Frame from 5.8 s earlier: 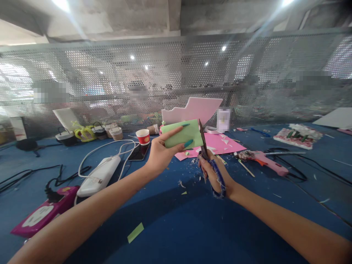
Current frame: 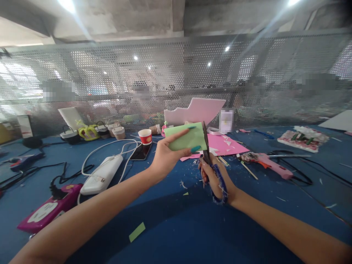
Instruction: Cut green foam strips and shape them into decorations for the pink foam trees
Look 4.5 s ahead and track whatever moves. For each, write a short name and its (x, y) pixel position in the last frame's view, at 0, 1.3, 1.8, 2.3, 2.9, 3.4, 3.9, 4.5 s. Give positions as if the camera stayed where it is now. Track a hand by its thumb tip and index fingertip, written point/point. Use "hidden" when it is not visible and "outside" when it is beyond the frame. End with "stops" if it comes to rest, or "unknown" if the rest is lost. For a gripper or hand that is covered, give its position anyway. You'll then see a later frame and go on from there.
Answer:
green foam rectangle: (185, 139) (185, 138) (185, 139) (188, 142) (181, 135) (165, 131) (163, 145) (170, 147)
scissors with blue wrapped handles: (208, 159) (209, 159) (209, 159) (210, 157) (211, 155) (211, 155) (211, 157) (214, 153)
left hand: (195, 150)/(187, 130) (195, 151)/(187, 130) (195, 151)/(187, 130) (197, 155)/(191, 134) (191, 147)/(183, 127) (172, 141)/(169, 131) (167, 150)/(165, 139) unknown
right hand: (200, 160)/(201, 165) (201, 158)/(202, 165) (202, 158)/(202, 165) (203, 158)/(204, 165) (203, 156)/(206, 164) (205, 155)/(204, 161) (204, 156)/(205, 163) (204, 152)/(202, 159)

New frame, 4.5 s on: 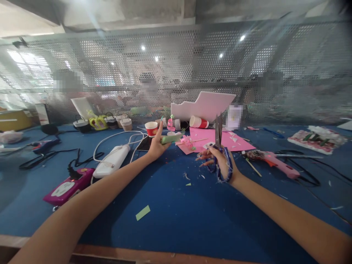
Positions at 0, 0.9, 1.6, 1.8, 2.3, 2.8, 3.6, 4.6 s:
green foam rectangle: (175, 139) (189, 143) (187, 128) (191, 133) (190, 130) (190, 131) stops
right hand: (208, 145)/(206, 152) (202, 151)/(211, 149) (205, 150)/(202, 152) (200, 156)/(200, 154) (199, 158)/(202, 155) (202, 153)/(205, 154) stops

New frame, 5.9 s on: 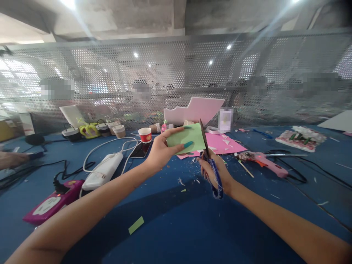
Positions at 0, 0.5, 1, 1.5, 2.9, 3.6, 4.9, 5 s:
green foam rectangle: (185, 139) (185, 138) (185, 139) (186, 139) (171, 146) (184, 150) (178, 140) (178, 137)
scissors with blue wrapped handles: (208, 155) (209, 156) (208, 156) (208, 156) (210, 152) (212, 150) (214, 149) (208, 149)
left hand: (187, 145)/(184, 128) (187, 146)/(185, 128) (187, 146)/(184, 129) (188, 147)/(185, 130) (171, 150)/(172, 148) (180, 153)/(179, 148) (179, 147)/(178, 132) (179, 146)/(178, 130)
right hand: (198, 158)/(201, 160) (198, 156)/(201, 160) (199, 154)/(200, 160) (199, 153)/(202, 161) (198, 152)/(199, 155) (196, 156)/(203, 155) (202, 150)/(205, 150) (199, 154)/(201, 154)

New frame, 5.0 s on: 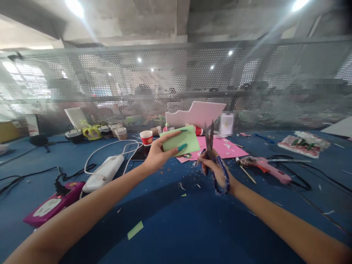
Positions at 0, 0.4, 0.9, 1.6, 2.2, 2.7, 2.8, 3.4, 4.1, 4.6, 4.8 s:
green foam rectangle: (180, 141) (182, 145) (183, 147) (184, 148) (186, 148) (187, 148) (187, 148) (188, 150) (178, 139) (177, 136) (178, 136)
scissors with blue wrapped handles: (210, 153) (205, 161) (206, 162) (207, 162) (208, 162) (209, 162) (209, 162) (209, 162) (204, 160) (202, 163) (201, 163)
left hand: (181, 150)/(180, 133) (183, 153)/(184, 136) (186, 157)/(187, 137) (186, 157)/(186, 137) (189, 157)/(187, 137) (190, 158)/(189, 137) (190, 158)/(189, 137) (190, 158)/(187, 137) (181, 149)/(179, 130) (181, 148)/(180, 127) (182, 149)/(180, 127)
right hand: (201, 158)/(203, 158) (195, 165)/(197, 166) (196, 168)/(197, 166) (198, 167)/(199, 165) (199, 165)/(200, 165) (198, 164)/(201, 165) (198, 164)/(200, 165) (199, 161)/(198, 163) (196, 162)/(199, 165) (193, 168)/(195, 169) (193, 169)/(195, 171)

